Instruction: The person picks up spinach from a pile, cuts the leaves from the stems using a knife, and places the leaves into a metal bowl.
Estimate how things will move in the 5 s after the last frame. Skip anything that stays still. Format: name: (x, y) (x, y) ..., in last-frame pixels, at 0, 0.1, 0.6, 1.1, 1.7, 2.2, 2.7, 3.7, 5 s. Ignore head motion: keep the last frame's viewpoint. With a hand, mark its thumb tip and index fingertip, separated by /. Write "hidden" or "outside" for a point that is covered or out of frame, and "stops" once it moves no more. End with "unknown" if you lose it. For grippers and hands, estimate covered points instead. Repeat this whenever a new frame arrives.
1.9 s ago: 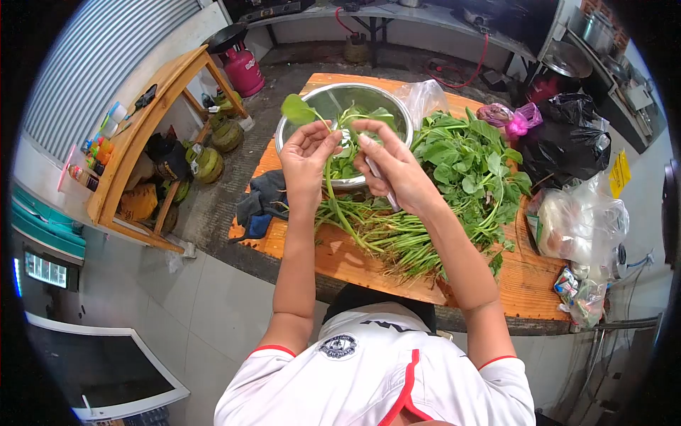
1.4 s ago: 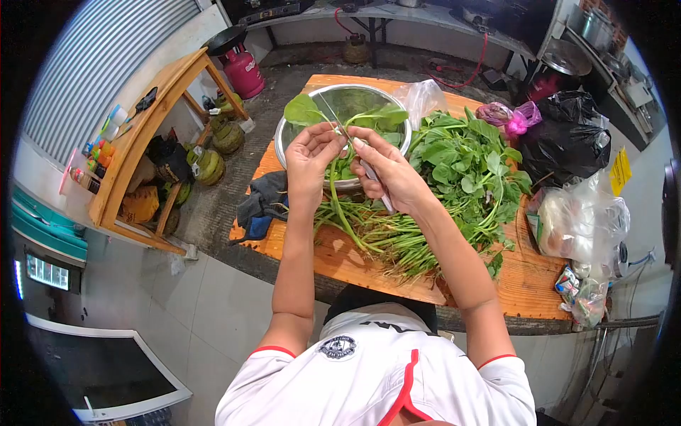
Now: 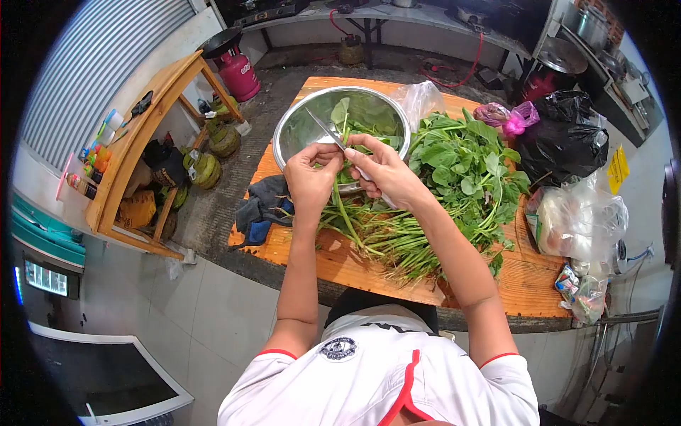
steel kitchen knife: (347, 152) (348, 152) (359, 146) (339, 166) (356, 180) (379, 167) (596, 228) (610, 226) hidden
thick spinach stalk: (336, 186) (336, 189) (342, 188) (338, 198) (337, 201) (344, 205) hidden hidden hidden
small spinach leaf: hidden hidden hidden hidden hidden hidden hidden (523, 202) (373, 122)
left hand: (340, 153)/(337, 148) (342, 154)/(337, 148) (343, 175)/(339, 162) (329, 165)/(328, 159) (334, 167)/(333, 159) (351, 194)/(357, 186) (398, 208)/(412, 199) (521, 206)/(518, 202) (357, 139)/(359, 129)
right hand: (349, 152)/(344, 148) (350, 150)/(347, 151) (356, 135)/(352, 139) (342, 165)/(334, 156) (345, 160)/(340, 160) (377, 151)/(372, 172) (643, 202)/(636, 169) (657, 229)/(653, 190) (549, 137)/(559, 116)

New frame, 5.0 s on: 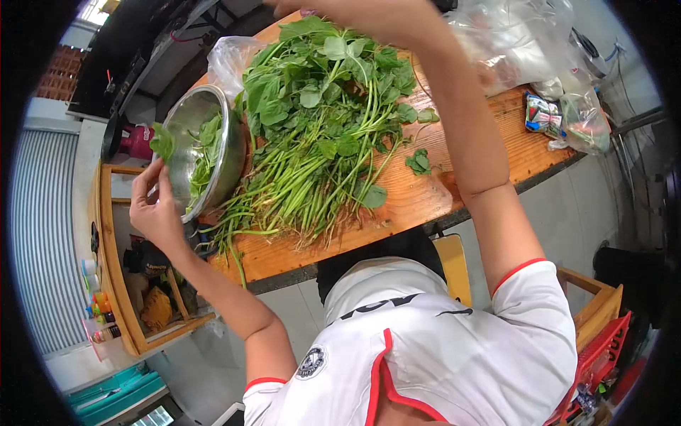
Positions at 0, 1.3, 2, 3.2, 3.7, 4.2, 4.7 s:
steel kitchen knife: hidden (535, 22) (533, 21) (158, 155) (163, 135) (161, 162) (158, 164)
thin spinach sprig: hidden (406, 127) (415, 148) (161, 160) (165, 159) stops
left hand: (161, 169)/(157, 160) (400, 123)/(399, 111) (402, 160)/(403, 150) (160, 160)/(160, 153) (164, 160)/(161, 155) (170, 162)/(165, 154) (169, 163)/(163, 156)

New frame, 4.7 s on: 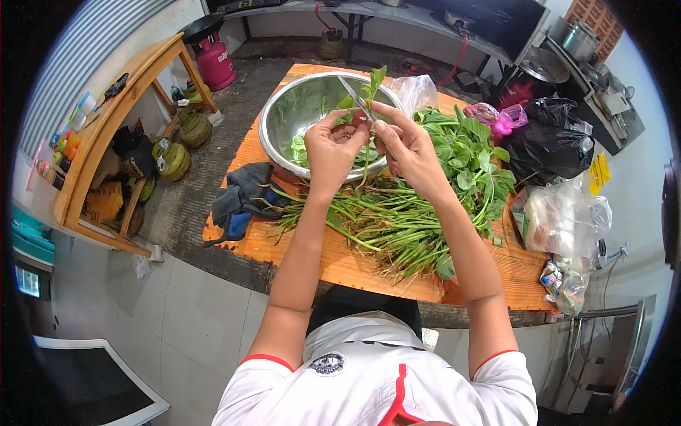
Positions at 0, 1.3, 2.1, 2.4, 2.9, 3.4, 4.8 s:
steel kitchen knife: (371, 118) (391, 126) (390, 115) (392, 118) (387, 126) (396, 129) (382, 159)
left hand: (366, 125)/(363, 112) (371, 125)/(348, 99) (373, 126)/(359, 105) (369, 124)/(364, 110) (365, 117)/(361, 99) (368, 123)/(368, 123) (339, 208)/(340, 204)
right hand: (378, 126)/(370, 109) (398, 119)/(378, 112) (393, 100)/(379, 101) (395, 102)/(374, 102) (395, 113)/(373, 105) (404, 117)/(380, 107) (378, 132)/(367, 155)

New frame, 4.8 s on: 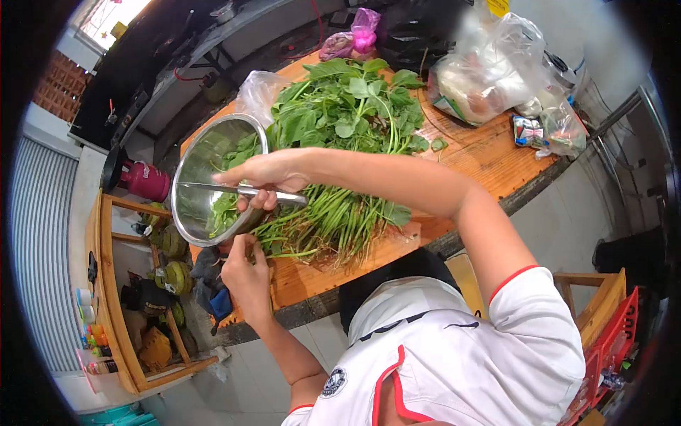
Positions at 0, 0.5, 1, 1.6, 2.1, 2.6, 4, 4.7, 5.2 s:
steel kitchen knife: (243, 191) (454, 59) (508, 59) (510, 52) (513, 42) (494, 31) (452, 54) (478, 51) (467, 13)
leafy spinach sprig: hidden hidden (382, 130) (378, 108) (356, 111) (337, 111) hidden hidden hidden
long spinach stalk: hidden hidden hidden hidden hidden hidden hidden (397, 131) (384, 109)
left hand: (256, 247)/(251, 244) (276, 226)/(273, 224) (392, 158)/(389, 154) (378, 111)/(371, 116) (353, 104)/(354, 106) (340, 96)/(328, 79) (288, 208)/(284, 188) (399, 141)/(393, 138) (384, 116)/(376, 119)
right hand: (217, 180)/(232, 197) outside outside outside outside outside (414, 8)/(402, 7) outside outside

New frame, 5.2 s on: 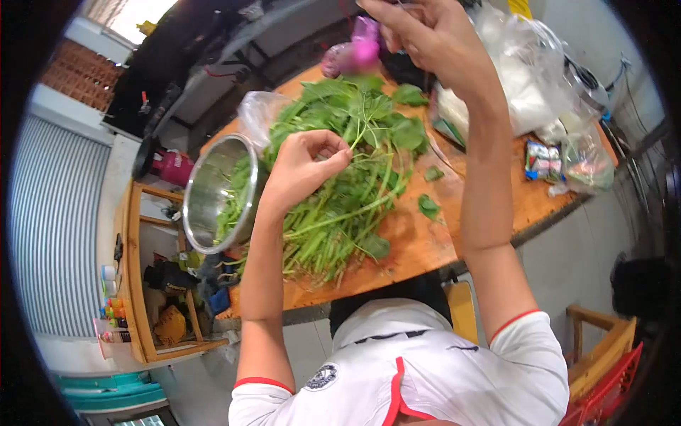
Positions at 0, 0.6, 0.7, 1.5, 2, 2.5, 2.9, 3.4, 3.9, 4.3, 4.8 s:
steel kitchen knife: (426, 27) (295, 51) (255, 80) (175, 277) (200, 237) (194, 230) (201, 218) (210, 234) (209, 226) (210, 224) (209, 233)
long spinach stalk: (351, 147) (173, 223) (179, 225) (191, 271) (213, 259) (208, 251) stops
left hand: (349, 155)/(343, 157) (165, 227)/(173, 220) (176, 231)/(181, 224) (187, 274)/(189, 265) (215, 255)/(217, 246) (210, 248)/(211, 242) (209, 242)/(212, 236) (205, 235)/(210, 229) (203, 234)/(208, 227) (208, 230)/(211, 223) (201, 226)/(206, 224)
right hand: (375, 3)/(364, 3) (286, 79)/(290, 75) (260, 112)/(267, 104) (186, 286)/(172, 257) (198, 239)/(195, 225) (191, 234)/(195, 221) (191, 215)/(195, 216) (196, 232)/(199, 223) (198, 221)/(198, 215) (198, 218)/(199, 217) (199, 225)/(200, 230)

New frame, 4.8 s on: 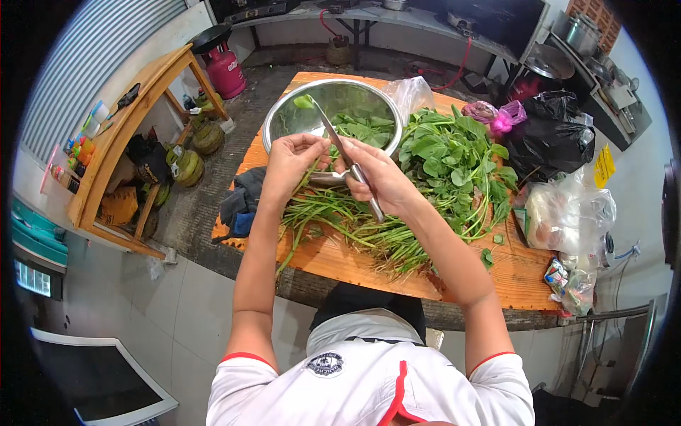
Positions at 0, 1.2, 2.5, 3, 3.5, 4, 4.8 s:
steel kitchen knife: (347, 158) (548, 171) (617, 204) (494, 136) (456, 99) (495, 70) (429, 133)
forked spinach stalk: hidden hidden (504, 186) (424, 130) (376, 136) (384, 140) (357, 155)
left hand: (326, 142)/(327, 144) (346, 210)/(360, 199) (505, 187)/(509, 142) (429, 139)/(425, 96) (382, 129)/(382, 101) (395, 134)/(393, 100) (366, 150)/(362, 126)
right hand: (350, 143)/(332, 146) (564, 157)/(543, 125) (624, 186)/(616, 161) (469, 150)/(461, 145) (407, 115)/(413, 98) (445, 76)/(435, 77) (413, 128)/(389, 148)

